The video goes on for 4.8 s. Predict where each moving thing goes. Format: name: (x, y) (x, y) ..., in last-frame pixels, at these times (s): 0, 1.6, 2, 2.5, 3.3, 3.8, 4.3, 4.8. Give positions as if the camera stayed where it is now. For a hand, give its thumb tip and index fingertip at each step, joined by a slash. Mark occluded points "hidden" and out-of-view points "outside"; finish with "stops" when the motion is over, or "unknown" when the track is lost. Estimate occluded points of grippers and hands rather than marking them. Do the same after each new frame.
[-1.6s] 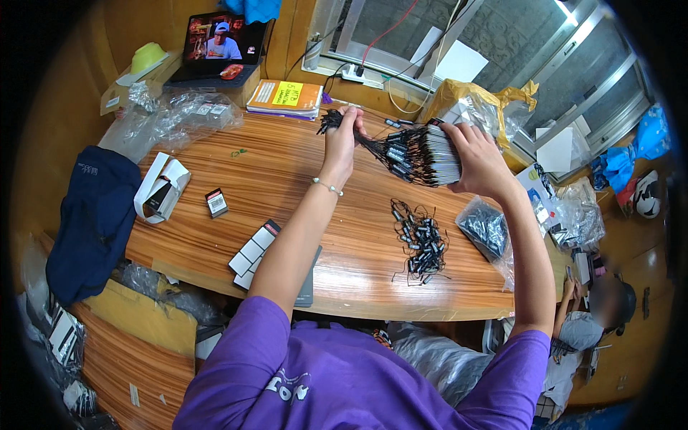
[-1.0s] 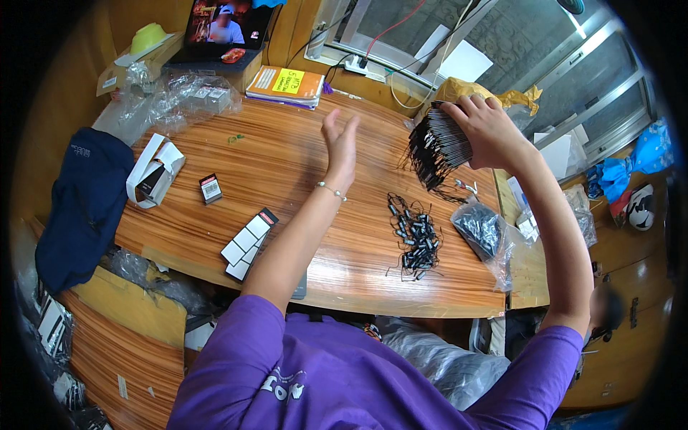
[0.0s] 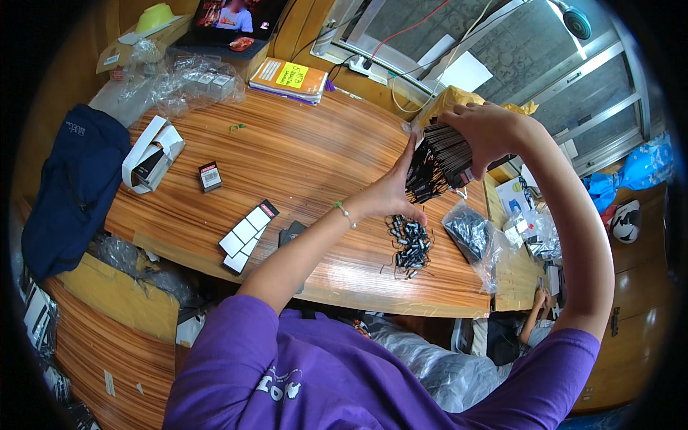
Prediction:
stack of dark hang tags with black strings: (443, 158) (381, 112) (388, 112) (387, 118) (389, 130) (392, 122) (419, 98) (412, 92)
left hand: (426, 226)/(409, 132) (353, 107)/(380, 89) (362, 104)/(389, 89) (365, 101)/(390, 98) (364, 106)/(400, 107) (388, 136)/(405, 116) (439, 183)/(437, 129) (351, 85)/(334, 43)
right hand: (482, 176)/(444, 121) (396, 140)/(371, 76) (403, 142)/(373, 76) (397, 146)/(375, 83) (405, 160)/(388, 92) (419, 152)/(399, 84) (453, 105)/(398, 61) (449, 116)/(399, 57)

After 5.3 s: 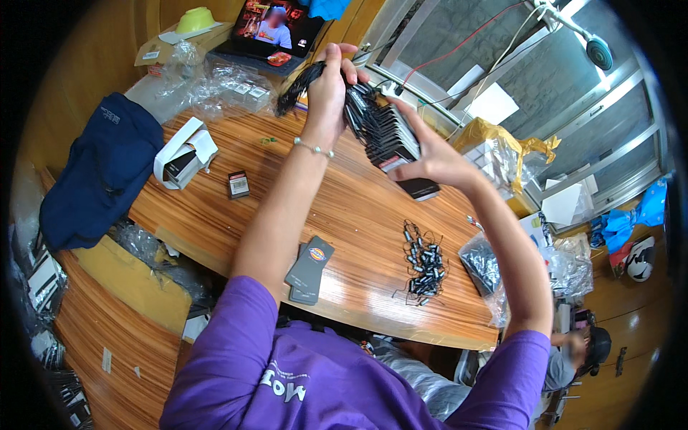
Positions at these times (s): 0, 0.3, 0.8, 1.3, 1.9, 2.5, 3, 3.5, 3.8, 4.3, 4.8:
stack of dark hang tags with black strings: (389, 138) (328, 153) (298, 146) (304, 146) (301, 139) (312, 137) (310, 135) stops
left hand: (330, 46)/(353, 53) (326, 72)/(332, 85) (315, 90)/(316, 102) (329, 100)/(325, 111) (340, 103)/(338, 109) (323, 98)/(318, 85) (298, 171)/(314, 117) (298, 169)/(318, 119) (304, 162)/(312, 112) (306, 128)/(305, 118) (309, 124)/(303, 119)
right hand: (393, 174)/(386, 103) (324, 156)/(337, 124) (290, 139)/(306, 125) (297, 134)/(300, 132) (308, 126)/(302, 131) (310, 125)/(305, 129) (304, 124)/(311, 123) (323, 112)/(320, 119) (316, 110)/(324, 121) (309, 111)/(310, 119) (319, 113)/(304, 116)

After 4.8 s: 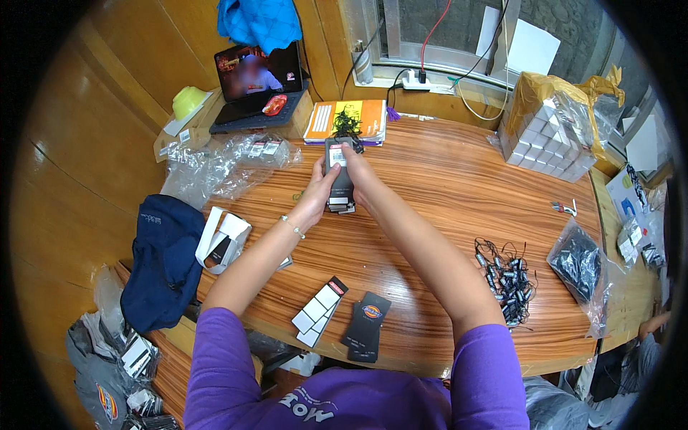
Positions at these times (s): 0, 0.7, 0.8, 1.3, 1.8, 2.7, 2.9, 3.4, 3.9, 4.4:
left hand: (336, 162)/(332, 156) (335, 157)/(330, 157) (334, 157)/(328, 156) (337, 149)/(342, 132) (340, 159)/(345, 139) (332, 156)/(318, 141) (328, 154)/(326, 145) (322, 152)/(343, 156) (328, 151)/(346, 155) (322, 149)/(334, 151)
right hand: (345, 143)/(333, 151) (336, 148)/(338, 154) (337, 147)/(338, 153) (340, 147)/(344, 149) (346, 152)/(340, 154) (350, 148)/(342, 151) (346, 148)/(337, 152) (337, 150)/(351, 154) (339, 147)/(349, 153) (357, 147)/(345, 154)

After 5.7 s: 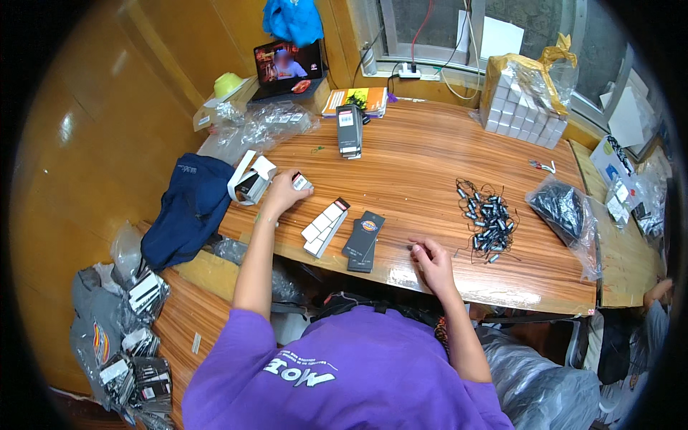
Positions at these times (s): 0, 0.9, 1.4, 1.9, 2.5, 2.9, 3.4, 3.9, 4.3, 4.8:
small stack of barcode labels: (302, 183) (420, 242) (434, 246) (429, 249) (433, 285) (429, 299) (425, 262) stops
left hand: (310, 195)/(301, 175) (363, 249)/(365, 236) (273, 293)/(261, 273) (262, 319)/(244, 287) (258, 330)/(246, 301) (261, 337)/(247, 310) (268, 327)/(250, 295) (268, 321)/(252, 292) unknown
right hand: (414, 247)/(411, 241) (419, 245)/(426, 221) (428, 253)/(445, 226) (424, 256)/(441, 228) (429, 280)/(435, 276) (427, 299)/(431, 293) (421, 272)/(429, 251) (423, 265)/(430, 243) stops

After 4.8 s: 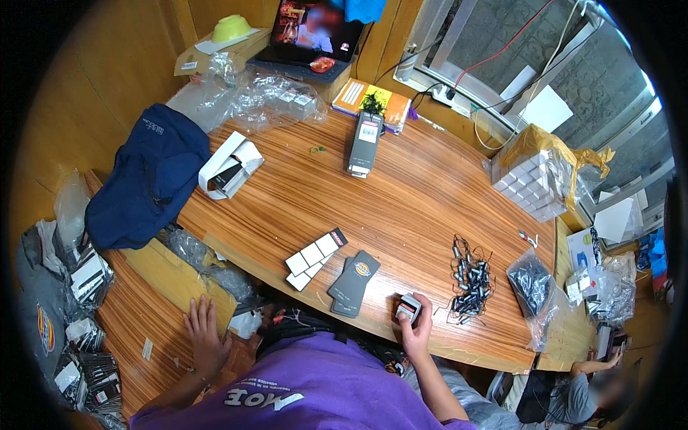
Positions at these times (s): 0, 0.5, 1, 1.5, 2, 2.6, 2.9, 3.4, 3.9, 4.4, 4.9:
small stack of barcode labels: (409, 310) (411, 315) (412, 343) (407, 320) (404, 316) (412, 325) (409, 316) (408, 314) (414, 310) (409, 315) (397, 324)
left hand: (228, 334)/(210, 303) (225, 340)/(210, 308) (225, 358)/(210, 322) (222, 352)/(208, 317) (218, 345)/(205, 309) (218, 356)/(205, 326) (219, 343)/(208, 310) (219, 339)/(209, 305) (220, 336)/(206, 303) (222, 341)/(206, 312) (223, 350)/(207, 323)
right hand: (402, 315)/(414, 295) (403, 323)/(417, 305) (399, 346)/(411, 330) (397, 328)/(413, 312) (395, 323)/(410, 304) (400, 330)/(420, 315) (399, 324)/(414, 307) (399, 321)/(413, 304) (406, 319)/(417, 300) (401, 324)/(413, 308) (387, 332)/(395, 316)

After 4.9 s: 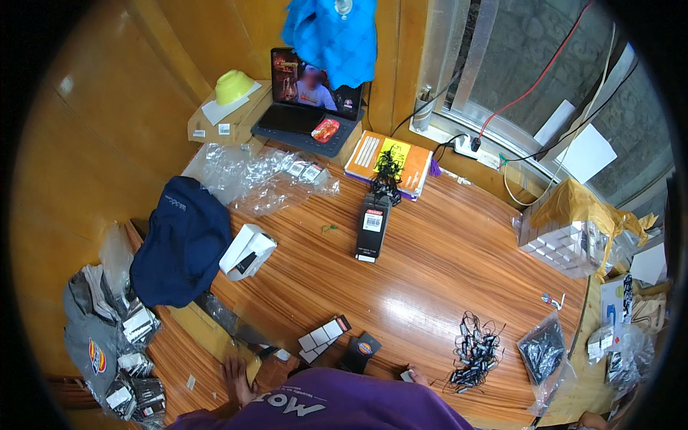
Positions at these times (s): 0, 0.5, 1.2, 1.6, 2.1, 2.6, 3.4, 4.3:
small stack of barcode labels: (407, 376) (417, 371) (417, 374) (416, 370) (421, 370) (404, 370) (398, 368) (390, 370)
left hand: (254, 383)/(242, 363) (255, 380)/(241, 355) (258, 378)/(245, 352) (256, 378)/(241, 353) (361, 387)/(368, 384) (385, 378)/(395, 372) (390, 373)/(386, 370) (331, 293)/(326, 292)
right hand: (398, 382)/(407, 369) (410, 378)/(422, 364) (412, 380)/(423, 367) (410, 377)/(422, 361) (415, 374)/(433, 355) (394, 378)/(416, 354) (389, 375)/(407, 350) (393, 378)/(407, 339)

